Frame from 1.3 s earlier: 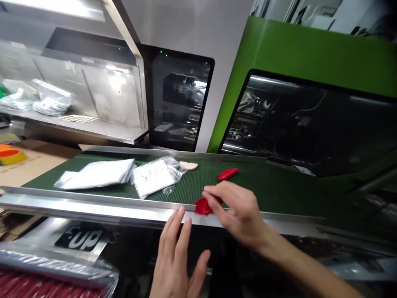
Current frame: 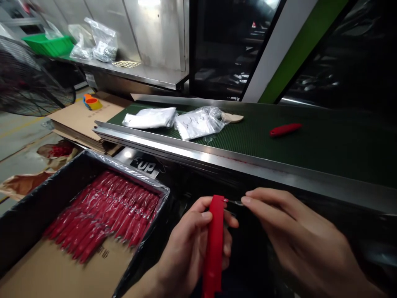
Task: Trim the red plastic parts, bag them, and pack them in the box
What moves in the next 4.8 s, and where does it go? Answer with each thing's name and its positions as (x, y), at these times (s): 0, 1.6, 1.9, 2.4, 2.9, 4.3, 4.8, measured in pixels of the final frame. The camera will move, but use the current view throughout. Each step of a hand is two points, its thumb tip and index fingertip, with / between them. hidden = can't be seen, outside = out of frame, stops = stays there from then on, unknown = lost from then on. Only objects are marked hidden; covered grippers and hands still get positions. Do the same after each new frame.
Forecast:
red plastic housing: (214, 246) (207, 232) (211, 240) (210, 249) (206, 248) (217, 257) (209, 268)
trimming knife with pale handle: (261, 210) (264, 242) (263, 215) (269, 214) (269, 213) (284, 204) (278, 224)
left hand: (211, 213)/(224, 208) (205, 197)/(210, 194) (233, 238)/(220, 223) (233, 241)/(223, 233) (224, 232)/(227, 232) (238, 244)/(234, 243) (210, 214)/(247, 254)
right hand: (265, 221)/(242, 204) (265, 252)/(239, 238) (260, 227)/(236, 208) (259, 225)/(237, 206) (263, 225)/(242, 205) (268, 190)/(264, 205) (259, 235)/(244, 220)

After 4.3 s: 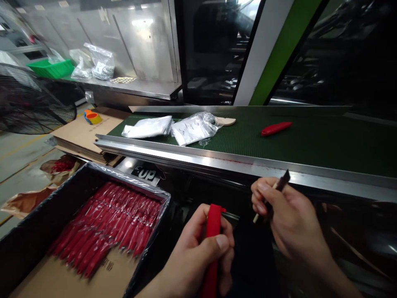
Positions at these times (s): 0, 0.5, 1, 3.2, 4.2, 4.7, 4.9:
red plastic housing: (212, 250) (205, 260) (206, 261) hidden (240, 173) (247, 136) (247, 138)
trimming knife with pale handle: (271, 197) (264, 215) (271, 211) (373, 246) hidden hidden hidden
left hand: (230, 236)/(228, 236) (206, 212)/(236, 243) (208, 214)/(243, 264) unknown
right hand: (256, 186)/(255, 200) (250, 227)/(234, 213) (249, 225)/(233, 213) (364, 244)/(348, 219) unknown

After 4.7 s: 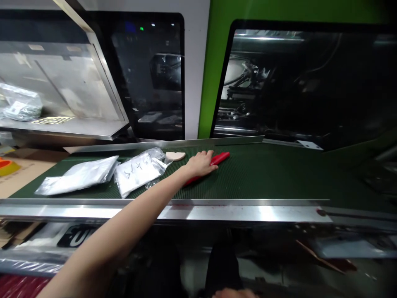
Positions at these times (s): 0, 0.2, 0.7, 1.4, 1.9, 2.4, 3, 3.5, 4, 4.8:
red plastic housing: (220, 158) (221, 160) (232, 281) outside outside outside outside outside outside outside
left hand: (219, 168)/(214, 158) (222, 164)/(221, 155) outside/(214, 289) outside outside/(157, 290) outside outside outside outside outside

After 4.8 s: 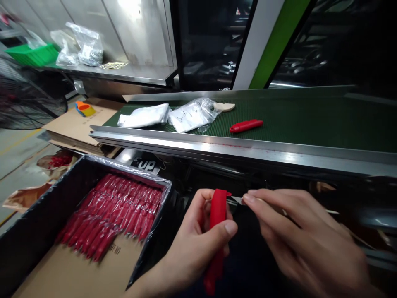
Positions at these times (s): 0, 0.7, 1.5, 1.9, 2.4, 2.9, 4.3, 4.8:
red plastic housing: (216, 238) (216, 241) (201, 243) (201, 244) (201, 246) (203, 248) (202, 271) (199, 267)
trimming knife with pale handle: (276, 206) (273, 208) (254, 212) (252, 211) (254, 215) (257, 218) (274, 204) (277, 207)
left hand: (238, 222)/(226, 207) (235, 222)/(226, 214) (209, 220)/(218, 219) (209, 221)/(219, 216) (207, 225)/(217, 220) (211, 230)/(223, 223) (207, 232)/(243, 247) (208, 223)/(243, 245)
right hand: (265, 217)/(244, 200) (262, 219)/(240, 202) (250, 226)/(229, 209) (248, 223)/(225, 208) (250, 229)/(229, 213) (251, 233)/(232, 215) (255, 227)/(239, 220) (266, 210)/(251, 193)

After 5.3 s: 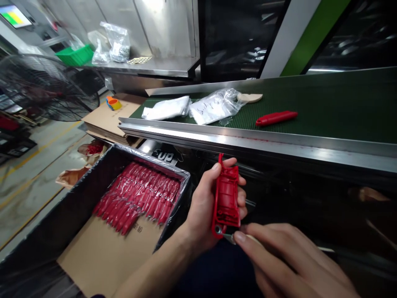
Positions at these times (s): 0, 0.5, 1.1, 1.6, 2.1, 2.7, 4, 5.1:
red plastic housing: (227, 197) (227, 192) (213, 184) (222, 176) (244, 165) (235, 163) (199, 175) (206, 181)
trimming knife with pale handle: (291, 222) (267, 235) (346, 141) (323, 130) stops
small clear plastic bag: hidden hidden hidden hidden hidden hidden (210, 110) (228, 182)
left hand: (218, 164)/(238, 159) (220, 161)/(237, 157) (208, 159)/(219, 155) (215, 152)/(214, 156) (221, 164)/(229, 163) (214, 162)/(218, 166) (201, 165)/(202, 166) (221, 177)/(215, 175)

